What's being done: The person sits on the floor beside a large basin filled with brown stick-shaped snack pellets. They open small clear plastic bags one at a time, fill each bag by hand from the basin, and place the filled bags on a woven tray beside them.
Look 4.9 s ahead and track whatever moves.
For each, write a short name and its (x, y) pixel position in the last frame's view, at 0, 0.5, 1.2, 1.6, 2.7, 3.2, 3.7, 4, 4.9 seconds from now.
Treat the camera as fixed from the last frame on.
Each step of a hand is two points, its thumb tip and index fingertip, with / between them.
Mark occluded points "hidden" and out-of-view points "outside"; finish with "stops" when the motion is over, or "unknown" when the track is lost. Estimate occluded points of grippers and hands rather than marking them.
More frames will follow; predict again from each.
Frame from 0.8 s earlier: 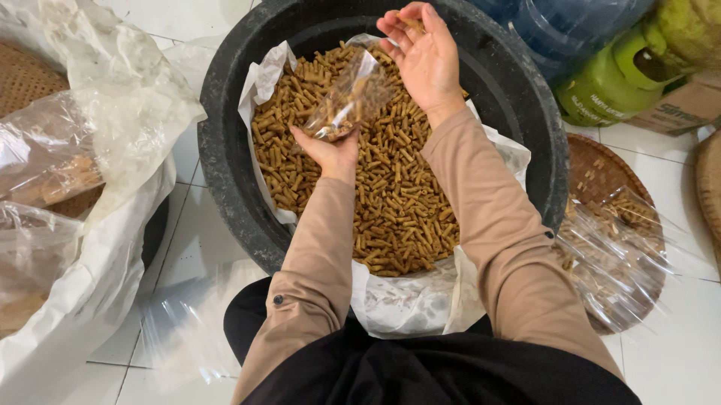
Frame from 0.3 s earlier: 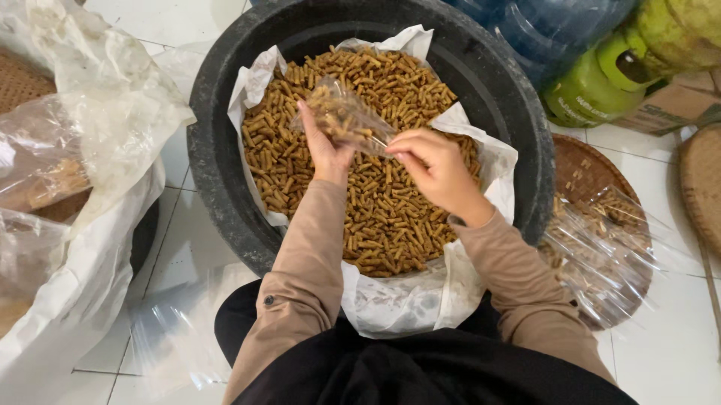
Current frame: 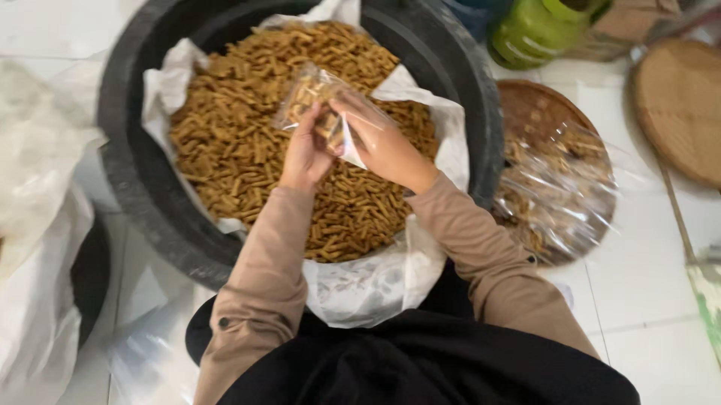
clear plastic bag of snack sticks: (323, 108) (599, 144) (574, 154) (568, 148) (564, 138) hidden hidden hidden hidden
small clear plastic bag: hidden hidden hidden hidden hidden hidden hidden (148, 323) (314, 121)
left hand: (316, 105)/(328, 102) (335, 197)/(316, 175) (290, 210)/(275, 191) (289, 214)/(272, 196) (341, 170)/(341, 144) (103, 252)/(74, 255) (165, 328)/(146, 329) (132, 331)/(132, 332) (276, 87)/(284, 83)
right hand: (349, 139)/(334, 100) (592, 157)/(603, 127) (597, 158)/(587, 154) (549, 190)/(556, 168) (585, 120)/(595, 98) (337, 156)/(320, 114) (353, 218)/(323, 184) (344, 211)/(328, 184) (358, 100)/(364, 83)

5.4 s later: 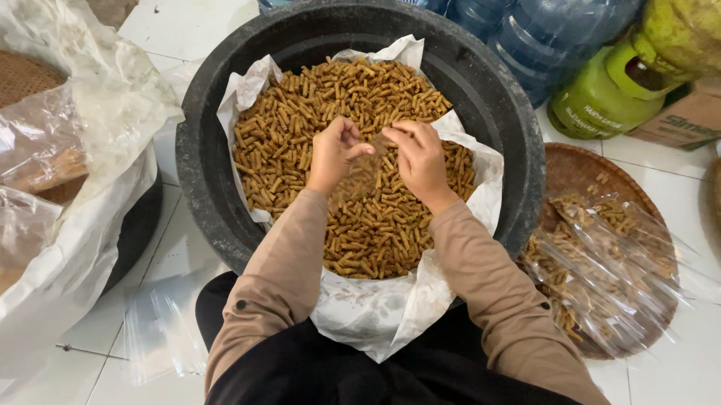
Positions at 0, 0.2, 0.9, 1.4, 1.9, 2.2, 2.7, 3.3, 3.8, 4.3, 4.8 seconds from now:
small clear plastic bag: (363, 171) (365, 166) (358, 135) (371, 123) (333, 145) (325, 127) (338, 123) (326, 115) (335, 113) (340, 111) (316, 100)
handful of brown snack sticks: hidden hidden hidden hidden hidden hidden hidden (386, 203) (361, 58) (355, 82) (315, 112)
left hand: (374, 146)/(352, 137) (362, 142)/(351, 135) (400, 190)/(393, 167) (385, 148)/(380, 129) (317, 113)/(288, 104) (278, 114)/(280, 118) (287, 116)/(296, 117) (267, 122)/(298, 114) (274, 123)/(311, 113) (272, 127)/(303, 118) (256, 124)/(301, 102)
right hand: (398, 141)/(387, 130) (384, 150)/(379, 142) (363, 171)/(356, 142) (378, 138)/(374, 115) (356, 182)/(347, 164) (373, 202)/(381, 180) (375, 263)/(369, 227) (384, 210)/(377, 202) (346, 66)/(356, 57) (362, 48)/(353, 43) (341, 225)/(346, 189)

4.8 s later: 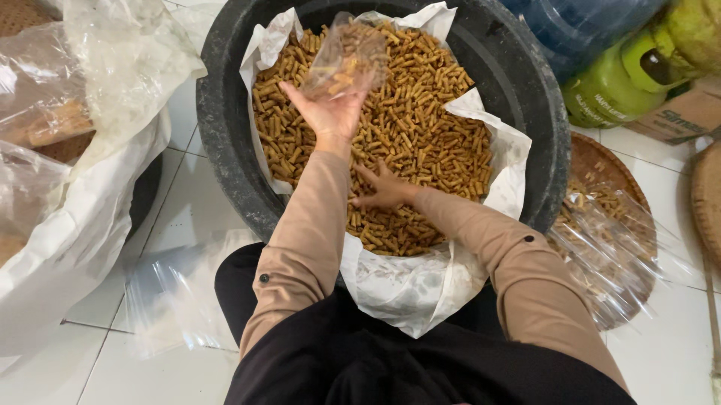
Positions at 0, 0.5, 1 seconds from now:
small clear plastic bag: (344, 63) (347, 83) (351, 79)
handful of brown snack sticks: (341, 77) (330, 99) (332, 102)
handful of brown snack sticks: hidden (379, 211) (423, 59)
left hand: (280, 85)/(324, 63) (282, 91)/(304, 85) (285, 96)/(307, 87)
right hand: (356, 199)/(359, 162) (387, 232)/(379, 216) (419, 71)/(424, 57)

